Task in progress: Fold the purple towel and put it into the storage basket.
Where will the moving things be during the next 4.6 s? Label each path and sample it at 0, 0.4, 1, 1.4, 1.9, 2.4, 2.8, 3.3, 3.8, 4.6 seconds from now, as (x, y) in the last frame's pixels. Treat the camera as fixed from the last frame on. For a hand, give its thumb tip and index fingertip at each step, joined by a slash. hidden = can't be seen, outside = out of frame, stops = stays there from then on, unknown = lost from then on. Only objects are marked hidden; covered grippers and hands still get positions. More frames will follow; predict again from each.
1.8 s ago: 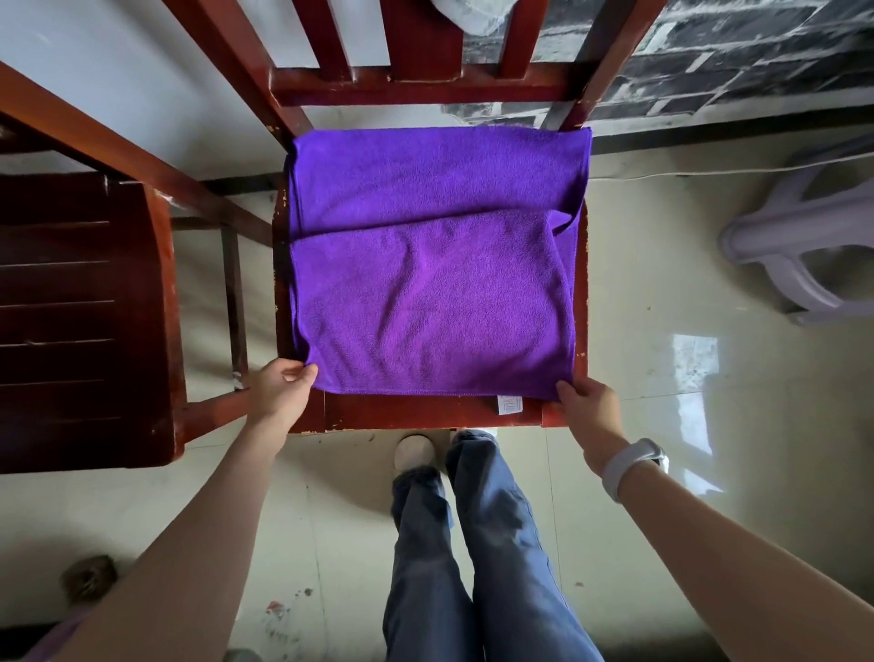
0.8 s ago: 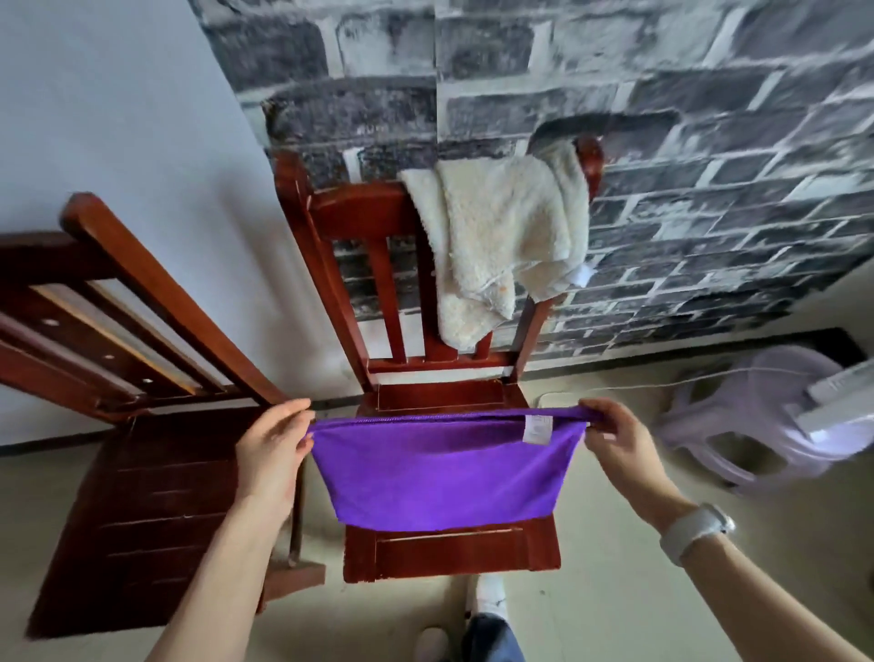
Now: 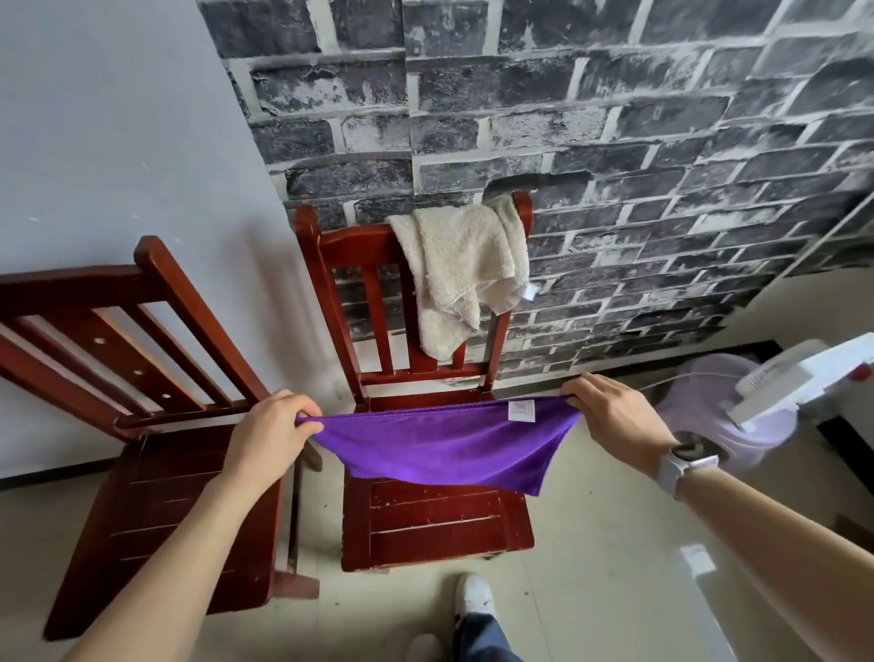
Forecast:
purple towel: (444, 445) (434, 480) (444, 532) (441, 491) (433, 467) (431, 462) (433, 477) (435, 489) (436, 496) (438, 498)
left hand: (316, 419)/(316, 415) (312, 444)/(317, 435) (324, 528)/(326, 519) (336, 470)/(340, 465) (349, 407)/(349, 403) (348, 433)/(347, 429) (345, 513)/(348, 509) (346, 551)/(354, 543) (347, 550)/(351, 548) (402, 553)/(395, 491)
right hand: (572, 396)/(566, 393) (572, 427)/(574, 426) (571, 488)/(568, 486) (530, 434)/(524, 434) (499, 384)/(494, 382) (504, 417)/(502, 415) (516, 485)/(515, 487) (522, 521)/(519, 521) (525, 539)/(520, 536) (509, 524)/(514, 504)

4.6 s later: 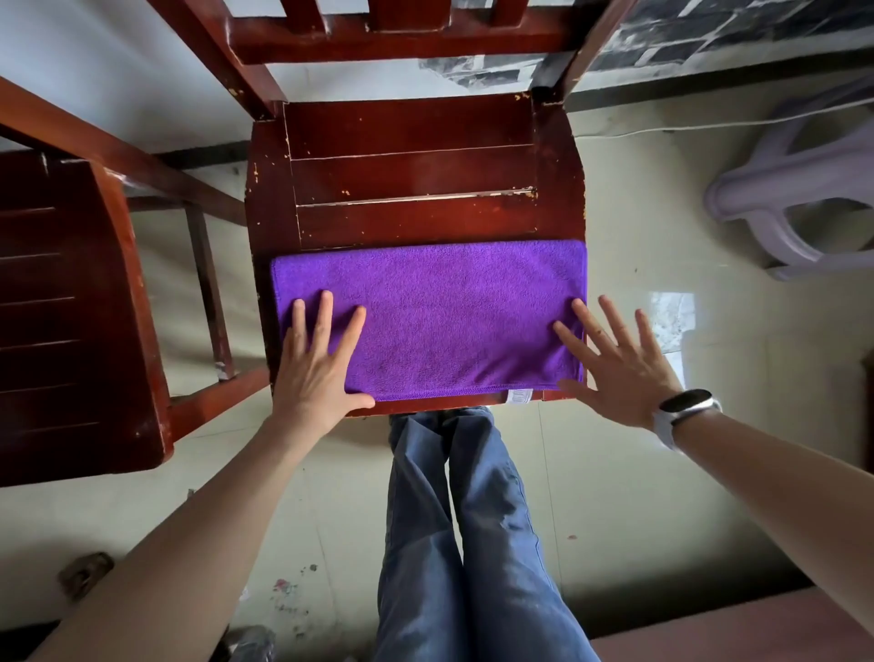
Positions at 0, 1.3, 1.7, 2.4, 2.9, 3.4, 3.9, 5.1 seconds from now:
purple towel: (434, 319) (432, 322) (431, 321) (344, 334) (337, 336) (341, 327) (341, 327) (369, 332)
left hand: (374, 403)/(357, 308) (402, 385)/(375, 306) (383, 370)/(365, 309) (308, 367)/(312, 368) (285, 390)/(287, 380) (344, 389)/(320, 294) (335, 370)/(306, 280) (295, 316)/(294, 318)
right hand: (560, 381)/(566, 337) (561, 325)/(569, 341) (553, 317)/(563, 300) (340, 271)/(335, 249) (319, 257)/(327, 242) (394, 368)/(373, 311) (391, 362)/(370, 311) (428, 324)/(431, 312)

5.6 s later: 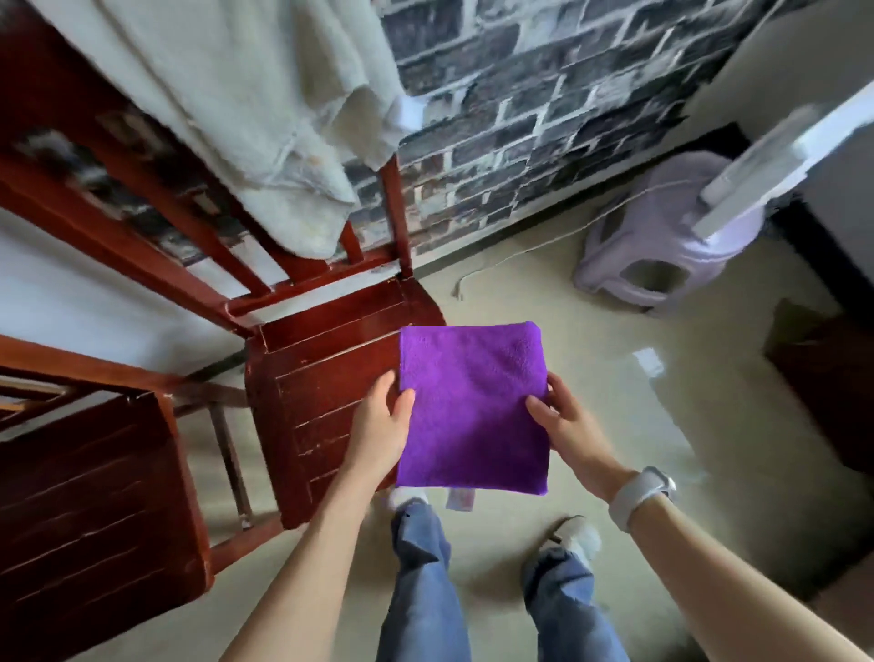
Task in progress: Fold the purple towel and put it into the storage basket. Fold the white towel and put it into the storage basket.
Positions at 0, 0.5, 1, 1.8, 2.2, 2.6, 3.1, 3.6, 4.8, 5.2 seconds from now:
purple towel: (472, 407) outside outside outside outside outside outside outside hidden hidden
left hand: (407, 388)/(396, 366) outside outside outside outside outside outside outside (138, 128)/(98, 95) (107, 90)/(82, 36)
right hand: (525, 396)/(520, 369) outside outside outside outside outside outside outside (303, 73)/outside (265, 6)/outside

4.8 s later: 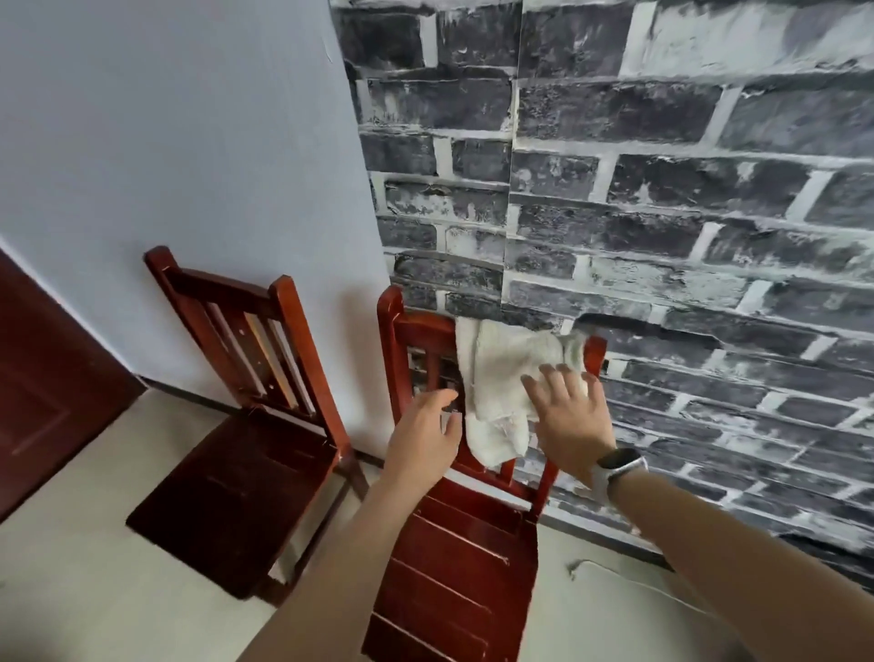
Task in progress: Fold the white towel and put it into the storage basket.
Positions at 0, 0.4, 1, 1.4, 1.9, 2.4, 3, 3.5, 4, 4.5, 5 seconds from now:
white towel with orange pattern: (508, 379) (526, 394) (582, 430) (523, 463) (540, 463) (533, 462) (552, 450) (548, 465) (528, 460) (490, 543) outside
left hand: (456, 407)/(453, 384) (458, 368)/(466, 345) (525, 320)/(528, 329) (585, 369)/(593, 351) (583, 364)/(592, 372) (471, 307)/(476, 320) (566, 398)/(566, 391) (574, 384)/(578, 389) (443, 374)/(435, 383) (396, 423)/(405, 422) (331, 580)/(348, 556)
right hand: (537, 410)/(524, 364) (543, 371)/(534, 345) (611, 286)/(608, 288) (573, 431)/(589, 437) (574, 489)/(572, 470) (655, 484)/(652, 472) (602, 361)/(595, 363) (609, 399)/(601, 413) (671, 463)/(673, 479) (662, 567)/(688, 564) outside

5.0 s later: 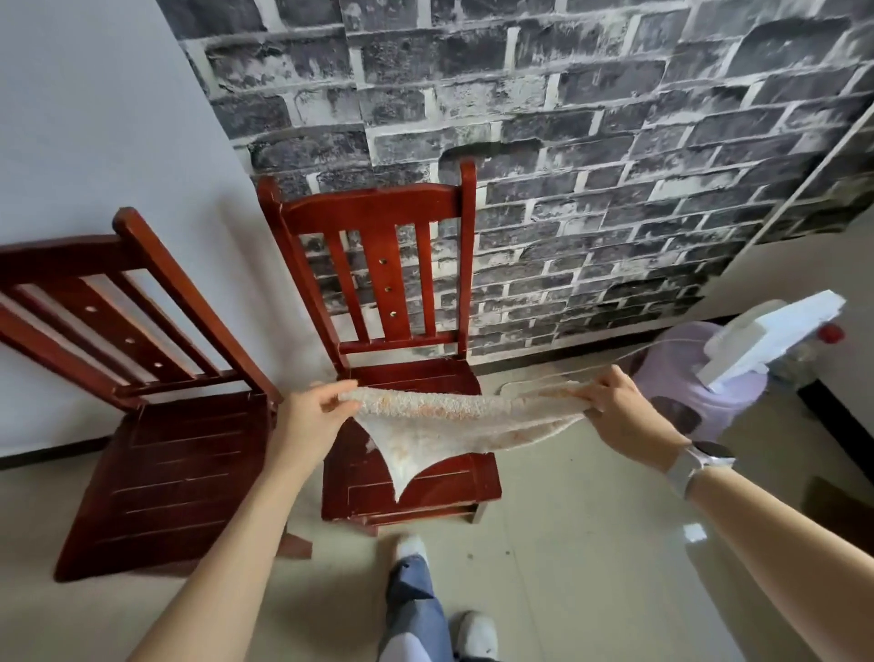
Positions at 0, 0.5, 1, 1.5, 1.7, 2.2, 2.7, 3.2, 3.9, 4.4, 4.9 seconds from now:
white towel with orange pattern: (457, 423) (443, 497) (429, 457) (423, 448) (407, 429) (403, 406) (411, 412) (412, 417) (412, 418) (412, 418) (401, 397)
left hand: (354, 400)/(357, 381) (322, 461)/(330, 453) (340, 473)/(337, 453) (321, 414)/(327, 412) (322, 386)/(327, 388) (339, 386)/(331, 388) (357, 462)/(346, 469) (346, 479)/(345, 480) (348, 486)/(344, 489) (349, 489)/(346, 493) (322, 432)/(322, 426)
right hand: (589, 409)/(572, 389) (558, 445)/(547, 436) (556, 435)/(550, 433) (525, 390)/(520, 391) (496, 372)/(494, 373) (477, 380)/(479, 372) (470, 458)/(479, 460) (481, 464)/(481, 465) (480, 464)/(482, 467) (480, 461)/(479, 466) (482, 422)/(472, 413)

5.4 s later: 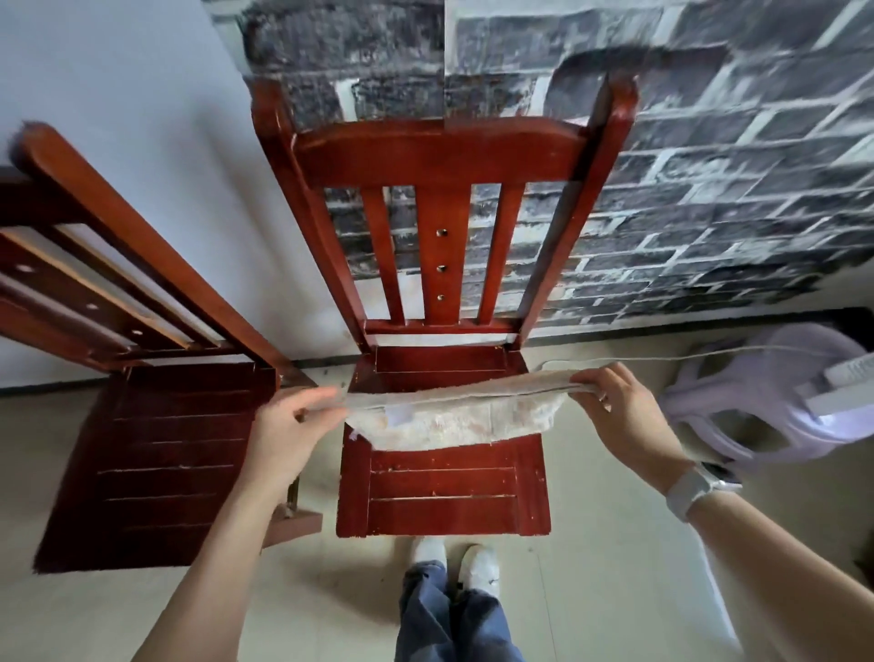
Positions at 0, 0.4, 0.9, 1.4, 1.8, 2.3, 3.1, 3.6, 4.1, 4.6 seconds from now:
white towel with orange pattern: (453, 412) (467, 424) (467, 501) (485, 541) (473, 552) (446, 487) (446, 448) (447, 466) (449, 477) (447, 477)
left hand: (345, 412)/(342, 389) (332, 417)/(333, 400) (332, 516)/(336, 509) (357, 528)/(363, 517) (317, 542)/(323, 533) (341, 418)/(343, 420) (363, 406)/(363, 404) (367, 495)/(362, 503) (367, 516)/(365, 521) (402, 509)/(409, 461)
right hand: (571, 389)/(571, 378) (603, 395)/(602, 393) (613, 486)/(604, 481) (657, 495)/(643, 486) (642, 547)/(628, 539) (560, 425)/(553, 421) (530, 404)/(525, 400) (536, 501)/(532, 502) (548, 526)/(536, 519) (494, 512)/(486, 479)

